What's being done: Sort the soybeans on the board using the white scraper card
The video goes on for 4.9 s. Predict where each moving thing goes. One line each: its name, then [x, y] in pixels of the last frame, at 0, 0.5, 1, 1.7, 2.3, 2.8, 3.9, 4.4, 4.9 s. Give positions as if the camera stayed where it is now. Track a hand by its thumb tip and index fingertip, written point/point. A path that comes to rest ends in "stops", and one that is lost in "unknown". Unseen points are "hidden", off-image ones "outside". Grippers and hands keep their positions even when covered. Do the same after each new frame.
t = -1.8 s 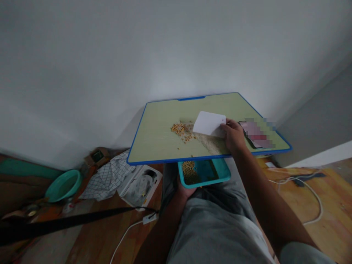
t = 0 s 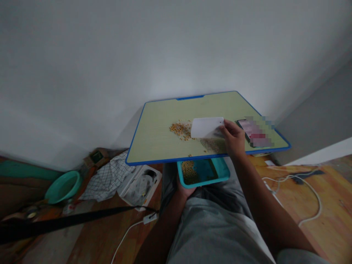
white scraper card: [207, 128] [207, 130] [201, 139] [212, 132] [216, 137] [213, 137] [200, 137] [202, 140] [205, 128]
right hand: [219, 126]/[219, 120] [218, 127]/[218, 122] [213, 133]/[211, 128] [223, 127]/[223, 122] [229, 128]/[228, 123] [226, 128]/[225, 124] [212, 132]/[211, 127] [213, 133]/[213, 129] [215, 129]/[217, 124]

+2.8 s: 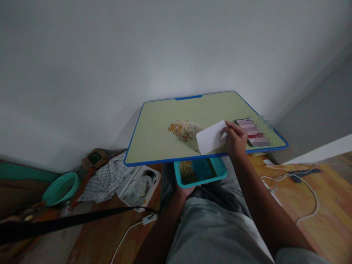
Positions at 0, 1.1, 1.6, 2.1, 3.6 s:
white scraper card: [212, 137] [199, 137] [201, 140] [204, 128] [204, 128]
right hand: [224, 128]/[223, 123] [211, 131]/[209, 127] [212, 133]/[211, 129] [213, 128]/[215, 124] [213, 128]/[214, 123]

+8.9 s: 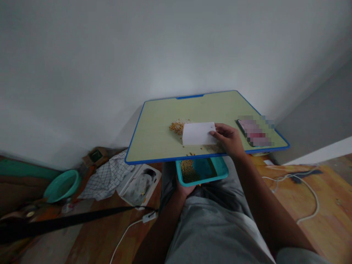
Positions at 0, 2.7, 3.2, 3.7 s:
white scraper card: [199, 133] [198, 141] [215, 132] [213, 136]
right hand: [209, 133]/[209, 127] [209, 137]/[208, 131] [226, 127]/[226, 121] [225, 129]/[223, 123]

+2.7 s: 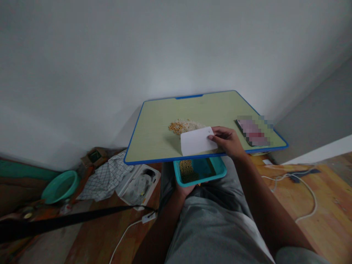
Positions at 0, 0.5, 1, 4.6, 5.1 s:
white scraper card: [198, 142] [214, 132] [213, 136] [201, 122] [201, 123]
right hand: [208, 137]/[208, 132] [225, 127]/[226, 121] [224, 129]/[222, 123] [211, 133]/[208, 123] [211, 133]/[208, 124]

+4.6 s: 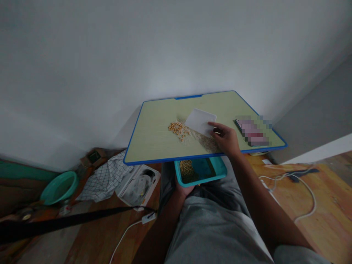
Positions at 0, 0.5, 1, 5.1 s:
white scraper card: [200, 122] [200, 123] [200, 123] [198, 131]

